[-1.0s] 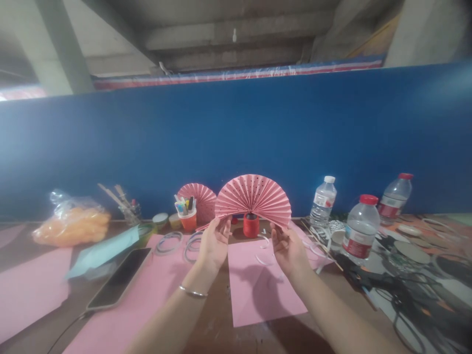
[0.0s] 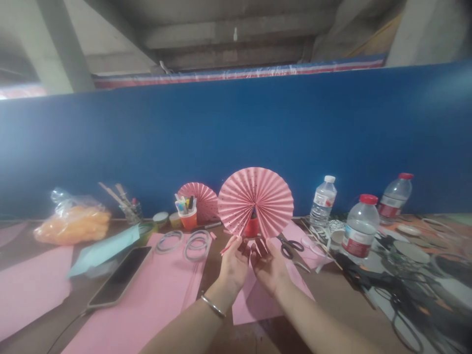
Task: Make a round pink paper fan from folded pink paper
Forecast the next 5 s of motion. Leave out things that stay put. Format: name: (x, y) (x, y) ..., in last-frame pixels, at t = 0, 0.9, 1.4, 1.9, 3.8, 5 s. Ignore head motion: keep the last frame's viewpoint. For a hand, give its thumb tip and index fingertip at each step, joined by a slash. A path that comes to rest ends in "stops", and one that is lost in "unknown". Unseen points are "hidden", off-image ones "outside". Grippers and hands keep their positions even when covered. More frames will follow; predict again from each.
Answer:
pink paper fan with punched holes: (255, 202) (259, 206) (274, 216) (280, 220) (290, 224) (245, 202)
left hand: (240, 238)/(237, 238) (239, 238)/(239, 234) (246, 241)/(248, 235) (251, 244)/(249, 238) (245, 247)/(252, 250) (231, 236)/(234, 239)
right hand: (265, 240)/(264, 239) (255, 247)/(259, 247) (252, 249)/(252, 244) unknown

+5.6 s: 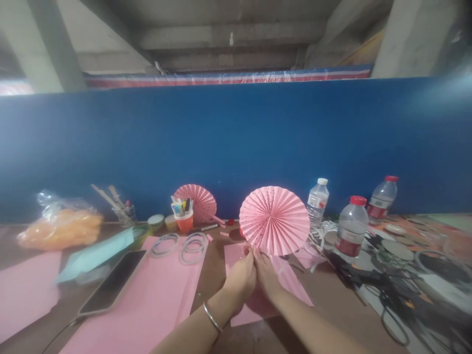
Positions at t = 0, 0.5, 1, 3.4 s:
pink paper fan with punched holes: (273, 219) (267, 218) (276, 213) (289, 216)
round pink pleated paper fan: (195, 205) (195, 205) (195, 205) (243, 213)
left hand: (252, 264)/(256, 256) (255, 264)/(261, 264) (229, 238)/(235, 245) (239, 248)/(234, 244)
right hand: (256, 248)/(245, 247) (255, 246)/(247, 255) (259, 244)/(257, 258) (265, 244)/(261, 249)

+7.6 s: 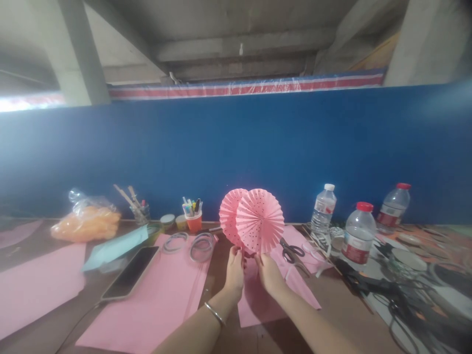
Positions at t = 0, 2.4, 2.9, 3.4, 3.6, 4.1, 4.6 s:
pink paper fan with punched holes: (260, 220) hidden (257, 230) (251, 222) (240, 216) (224, 216) (234, 215)
round pink pleated paper fan: (236, 216) (252, 240) (246, 233) (240, 226) (224, 220) (211, 223) (224, 218)
left hand: (244, 250)/(242, 251) (249, 261)/(252, 260) unknown

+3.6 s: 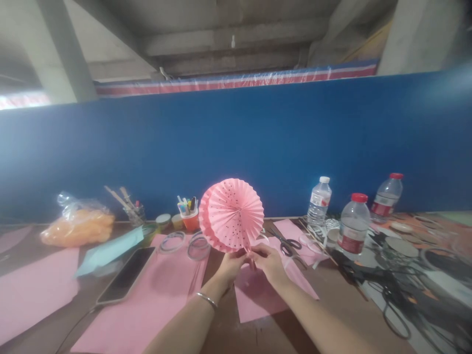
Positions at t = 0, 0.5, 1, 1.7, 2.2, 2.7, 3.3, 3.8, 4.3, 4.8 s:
pink paper fan with punched holes: (236, 212) (220, 213) (230, 212) (226, 211) (227, 213) (234, 212) (224, 216) (229, 214) (234, 220) (236, 219)
round pink pleated paper fan: (220, 217) (207, 222) (220, 216) (214, 219) (214, 219) (220, 215) (216, 221) (216, 219) (211, 230) (212, 236)
left hand: (253, 253)/(254, 251) (246, 247)/(244, 244) (248, 249)/(244, 251) (244, 248)/(249, 250) (241, 254)/(251, 262) (245, 252)/(251, 257) (246, 251)/(248, 250) (244, 245)/(245, 247) (243, 244)/(247, 252) (238, 240)/(244, 248)
right hand: (251, 251)/(249, 252) (248, 254)/(248, 254) (248, 252)/(247, 266) (245, 259)/(245, 274) (245, 263)/(238, 276) (244, 256)/(244, 273) (247, 253)/(239, 267) (248, 252)/(246, 255) (254, 247)/(249, 258) (261, 243)/(255, 248)

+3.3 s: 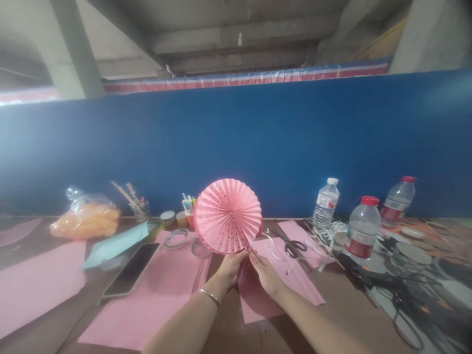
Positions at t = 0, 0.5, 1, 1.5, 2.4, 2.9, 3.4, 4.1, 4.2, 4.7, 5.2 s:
pink paper fan with punched holes: (230, 214) (235, 213) (240, 219) (241, 218) (241, 222) (240, 222) (239, 223) (236, 225) (235, 219) stops
round pink pleated paper fan: (223, 219) (224, 218) (218, 228) (219, 235) stops
roll of white double-sided tape: (202, 246) (202, 246) (202, 246) (202, 246) (202, 246) (202, 246) (199, 242) (218, 241) (222, 244) (227, 233) (235, 232)
left hand: (251, 250)/(253, 250) (248, 244)/(250, 246) (247, 243)/(251, 252) (242, 239)/(248, 247) (248, 247)/(251, 262) (206, 257)/(207, 254) (195, 247)/(197, 248) (205, 232)/(209, 236) (209, 235)/(212, 239) (230, 247)/(229, 251) (233, 246)/(232, 248)
right hand: (251, 253)/(243, 266) (252, 251)/(251, 254) (259, 247)/(253, 257) (266, 243)/(259, 248) (254, 251)/(250, 257) (263, 254)/(257, 245) (263, 254)/(258, 247) (260, 254)/(255, 240) (253, 251)/(247, 240) (251, 232)/(245, 229) (254, 231)/(255, 231)

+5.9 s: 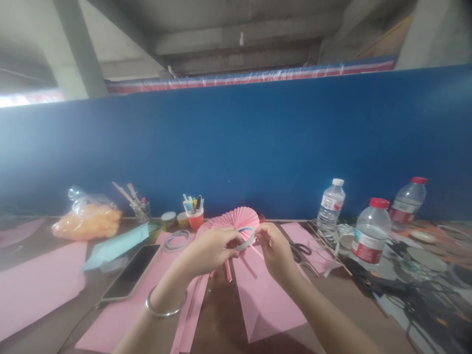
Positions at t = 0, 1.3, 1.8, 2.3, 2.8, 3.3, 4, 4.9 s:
pink paper fan with punched holes: (238, 220) (235, 228) (237, 227) (238, 225) (236, 226) (234, 226) (237, 199) (264, 235)
roll of white double-sided tape: (244, 238) (266, 269) (264, 288) (272, 292) (273, 293) (276, 292) (291, 310) (294, 304)
left hand: (238, 251)/(241, 253) (224, 251)/(222, 251) (224, 246)/(224, 247) (231, 226)/(230, 224) unknown
right hand: (260, 233)/(257, 237) (269, 229)/(271, 219) (267, 234)/(270, 229) (267, 238)/(269, 235) (263, 243)/(265, 238) (263, 241)/(266, 237) (264, 239)/(264, 237) (263, 251)/(265, 256)

